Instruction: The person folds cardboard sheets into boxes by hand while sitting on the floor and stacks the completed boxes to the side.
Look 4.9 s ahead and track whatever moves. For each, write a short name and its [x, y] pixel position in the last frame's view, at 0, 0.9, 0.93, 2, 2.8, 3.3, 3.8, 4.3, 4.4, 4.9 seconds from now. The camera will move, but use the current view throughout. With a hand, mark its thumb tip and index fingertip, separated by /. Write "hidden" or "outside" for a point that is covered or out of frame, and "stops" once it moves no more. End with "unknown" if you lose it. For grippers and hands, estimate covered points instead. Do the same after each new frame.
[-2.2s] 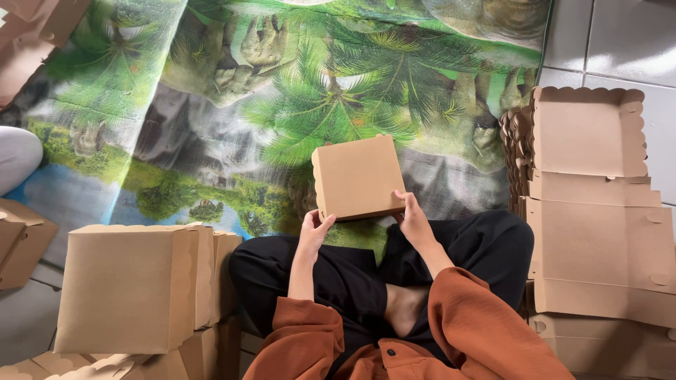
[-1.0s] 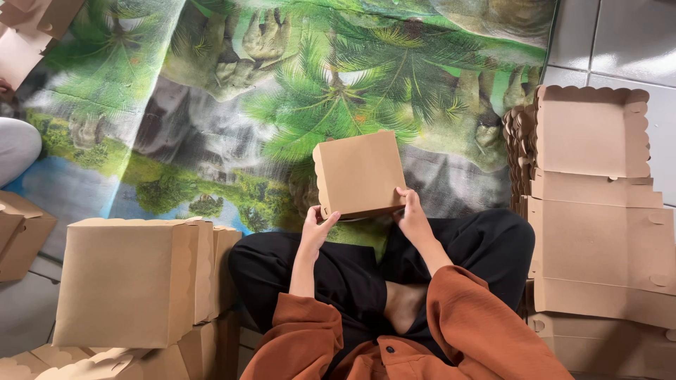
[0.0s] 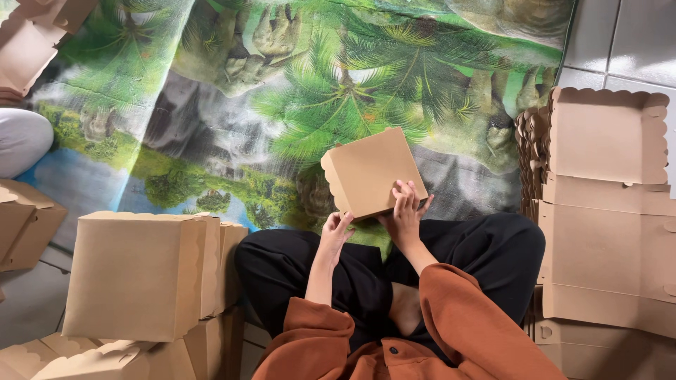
left hand: [353, 211]/[351, 215] [358, 220]/[355, 223] [358, 220]/[354, 223] [359, 227]/[355, 227] [331, 217]/[332, 212] [343, 212]/[322, 207] [345, 213]/[323, 208] [350, 213]/[328, 209] [350, 215]/[324, 207] [354, 227]/[344, 189]
right hand: [379, 214]/[394, 194] [391, 213]/[404, 185] [391, 213]/[404, 185] [393, 208]/[422, 180] [423, 198]/[423, 184] [400, 206]/[400, 207] [402, 205]/[400, 206] [406, 201]/[416, 192] [407, 202]/[411, 186] [423, 218]/[418, 190]

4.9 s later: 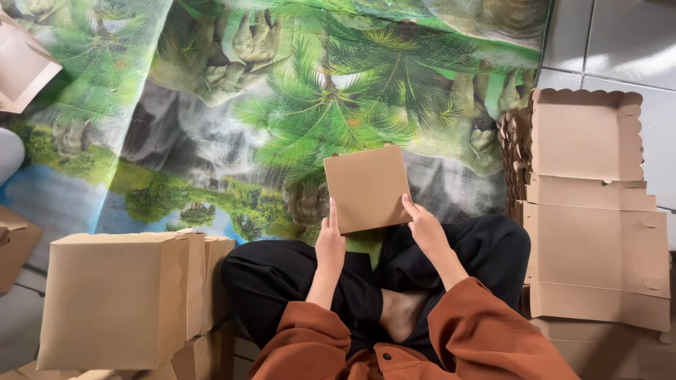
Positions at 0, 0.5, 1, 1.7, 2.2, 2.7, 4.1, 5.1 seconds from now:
folded brown cardboard box: [368, 189] [367, 186] [365, 182] [377, 174] [362, 182] [364, 179] [218, 165] [63, 323]
left hand: [341, 237]/[330, 199] [333, 232]/[332, 199] [331, 229]/[330, 195] [345, 218]/[340, 210] [341, 209]/[339, 215] [349, 209]/[342, 209] [340, 220]/[344, 220] [327, 229]/[333, 228]
right hand: [410, 224]/[404, 196] [418, 221]/[405, 194] [416, 216]/[403, 190] [416, 192]/[419, 193] [401, 203]/[418, 187] [399, 202]/[419, 187] [308, 153]/[301, 163] [110, 263]/[133, 257]

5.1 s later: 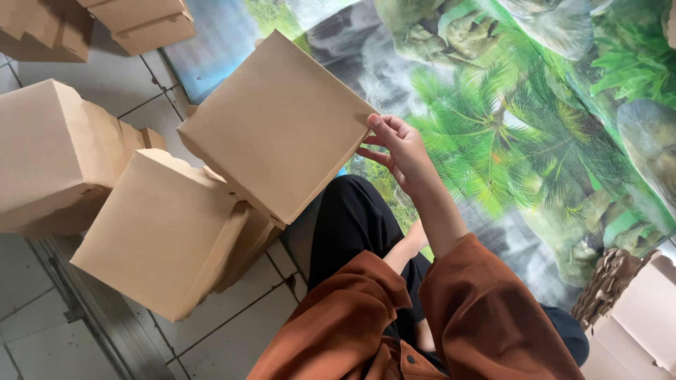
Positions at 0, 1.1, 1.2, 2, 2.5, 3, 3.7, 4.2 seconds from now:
folded brown cardboard box: [277, 127] [291, 124] stops
scalloped cardboard box blank: [641, 322] [641, 322] [641, 322] [641, 322] [641, 322] outside outside outside
left hand: [425, 221]/[427, 224] [434, 226]/[435, 227] [434, 228]/[436, 228] [469, 262]/[467, 260] [532, 303]/[534, 303] outside outside [595, 356]/[585, 337]
right hand: [370, 115]/[365, 124] [456, 162]/[447, 152] [497, 185]/[489, 173] outside outside outside outside outside/[580, 371]

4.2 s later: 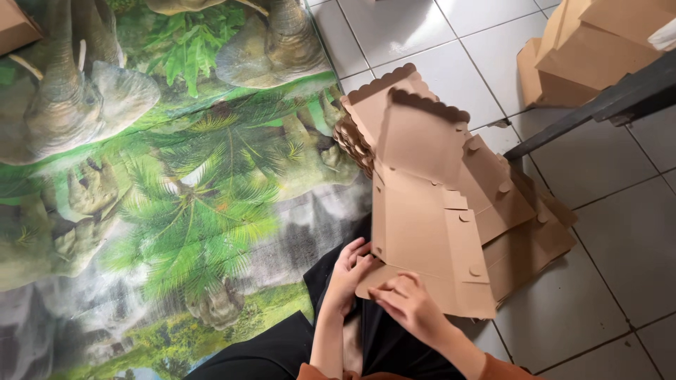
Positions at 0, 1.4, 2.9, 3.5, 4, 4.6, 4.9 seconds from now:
scalloped cardboard box blank: [425, 206] [185, 239] [159, 236] [174, 228] [179, 231] [180, 238] [173, 253]
left hand: [370, 257]/[365, 240] [219, 300]/[211, 296] [281, 266]/[279, 247] [298, 262]/[291, 243] [296, 266]/[292, 244] [296, 275]/[289, 247] [253, 295]/[251, 285]
right hand: [379, 300]/[370, 292] [290, 229]/[284, 209] [312, 254]/[289, 243] [308, 248]/[292, 243] [310, 260]/[299, 250] [313, 268]/[304, 258] [306, 275]/[291, 271]

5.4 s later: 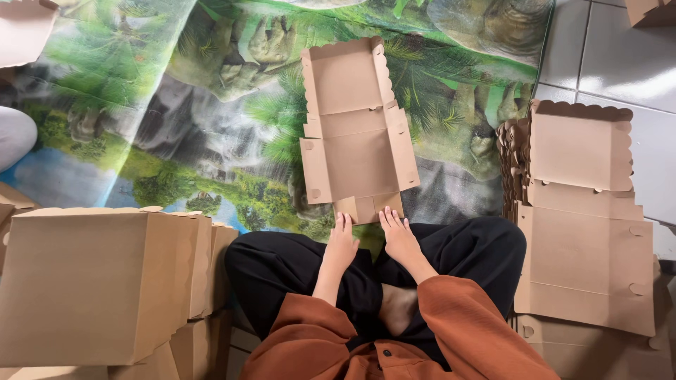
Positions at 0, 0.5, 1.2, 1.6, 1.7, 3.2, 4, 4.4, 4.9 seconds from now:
scalloped cardboard box blank: [355, 134] [353, 132] [351, 132] [350, 135] [351, 133] [358, 133] [342, 168] [343, 165] [336, 162]
left hand: [359, 242]/[348, 215] [350, 247]/[349, 221] [335, 234]/[335, 220] [328, 224]/[325, 214] [330, 224]/[328, 212] [359, 238]/[368, 223] [335, 228]/[348, 215] [355, 220]/[369, 212] [344, 226]/[343, 204]
right hand: [397, 242]/[381, 213] [362, 230]/[341, 215] [333, 221]/[330, 206] [334, 221]/[335, 218] [338, 225]/[339, 222] [367, 225]/[370, 207] [435, 207]/[440, 187] [370, 270]/[365, 265] [381, 213]/[372, 190]

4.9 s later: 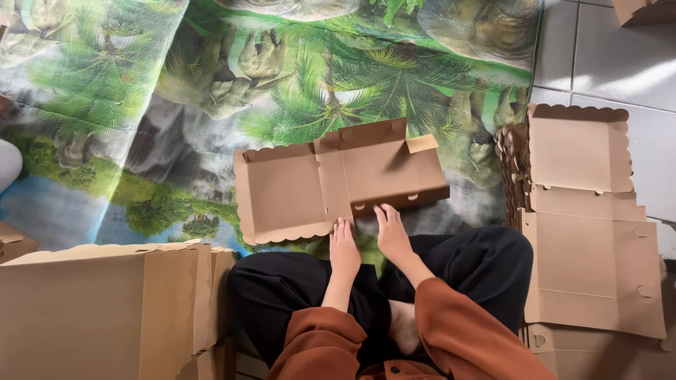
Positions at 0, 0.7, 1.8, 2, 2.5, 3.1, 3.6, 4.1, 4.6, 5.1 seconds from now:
scalloped cardboard box blank: [338, 180] [339, 181] [339, 179] [338, 181] [342, 182] [361, 182] [358, 181] [357, 179] [393, 162] [391, 161]
left hand: [349, 245]/[347, 223] [354, 230]/[358, 210] [353, 240]/[356, 212] [352, 239]/[355, 212] [352, 240]/[357, 212] [344, 237]/[349, 220] [350, 240]/[352, 224] [350, 237]/[355, 212] [357, 233]/[361, 220] [354, 238]/[358, 225]
right hand: [387, 230]/[376, 207] [382, 234]/[362, 211] [428, 219]/[410, 199] [426, 221]/[408, 196] [427, 224]/[412, 196] [445, 215]/[438, 189] [383, 235]/[362, 215] [383, 238]/[361, 211] [425, 215]/[407, 190] [415, 225]/[394, 202]

